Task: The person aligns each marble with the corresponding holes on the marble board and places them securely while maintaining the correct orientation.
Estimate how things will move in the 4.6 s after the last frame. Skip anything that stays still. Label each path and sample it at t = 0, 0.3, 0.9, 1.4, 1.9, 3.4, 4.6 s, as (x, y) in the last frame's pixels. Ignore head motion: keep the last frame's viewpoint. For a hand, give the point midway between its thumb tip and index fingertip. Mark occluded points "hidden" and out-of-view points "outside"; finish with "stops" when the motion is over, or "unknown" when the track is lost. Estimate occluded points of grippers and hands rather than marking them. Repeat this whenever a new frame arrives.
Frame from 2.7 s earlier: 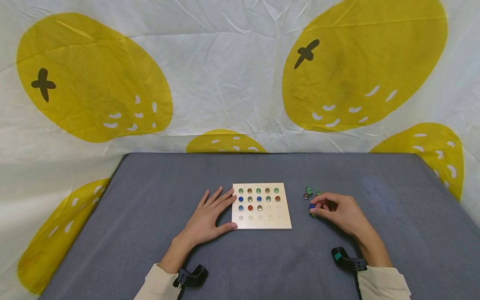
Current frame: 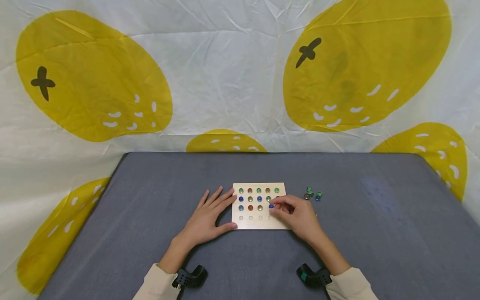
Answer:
right hand: (275, 209) (274, 210) (274, 210) (274, 210) (277, 205) (321, 208) (319, 217)

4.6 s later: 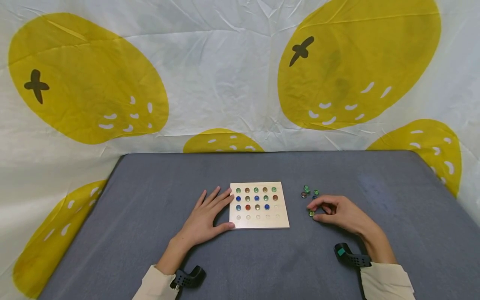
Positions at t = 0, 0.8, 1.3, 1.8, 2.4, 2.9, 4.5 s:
yellow-green marble: (311, 213) (311, 215) (312, 215) (312, 212) (311, 209) (304, 207) (281, 205)
right hand: (316, 215) (314, 217) (315, 216) (316, 214) (315, 211) (308, 209) (283, 208)

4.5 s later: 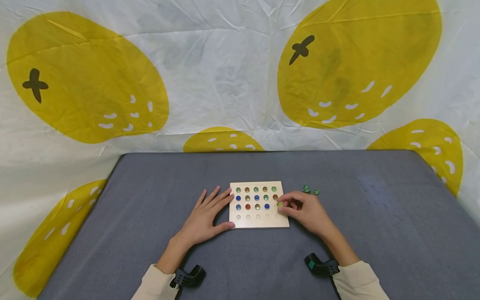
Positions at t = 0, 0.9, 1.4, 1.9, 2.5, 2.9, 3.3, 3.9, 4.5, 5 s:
light blue glass marble: (315, 201) (315, 201) (315, 201) (315, 201) (315, 201) (315, 201) (315, 201) (318, 214) (316, 211) (304, 205)
right hand: (283, 207) (280, 208) (280, 208) (280, 207) (284, 207) (305, 201) (324, 213) (326, 215) (324, 212) (316, 207)

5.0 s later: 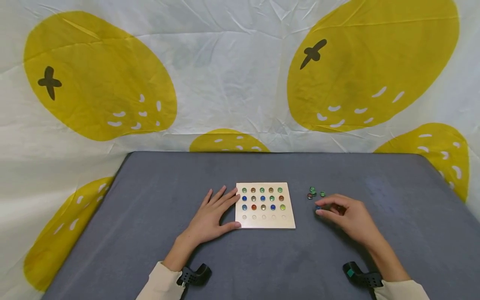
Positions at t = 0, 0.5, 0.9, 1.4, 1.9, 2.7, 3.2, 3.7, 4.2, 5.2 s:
light blue glass marble: (318, 208) (307, 202) (295, 203) (281, 206) (266, 209) (251, 213) (245, 217) stops
right hand: (323, 210) (312, 205) (300, 205) (285, 208) (270, 210) (254, 214) (249, 219) stops

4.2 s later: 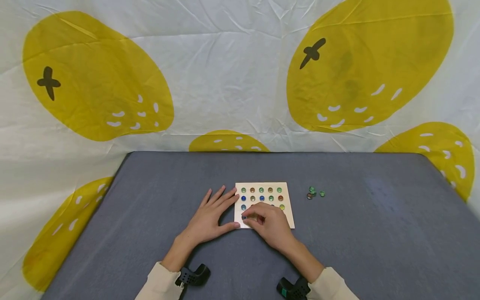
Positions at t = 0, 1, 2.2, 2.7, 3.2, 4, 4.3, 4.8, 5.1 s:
right hand: (247, 220) (249, 218) (295, 193) (310, 196) (314, 197) stops

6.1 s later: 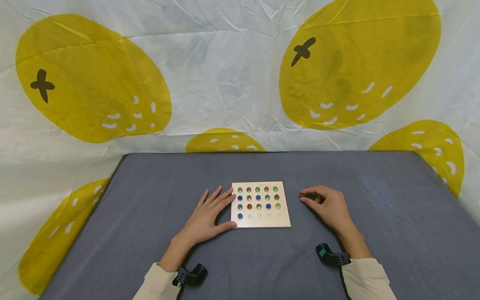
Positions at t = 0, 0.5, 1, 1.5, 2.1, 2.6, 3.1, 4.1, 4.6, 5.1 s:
brownish glass marble: (301, 195) (302, 195) (302, 195) (297, 192) (282, 195) (265, 202) (253, 212) (249, 216) stops
right hand: (307, 197) (307, 197) (307, 197) (302, 194) (287, 197) (269, 205) (257, 213) (253, 219) stops

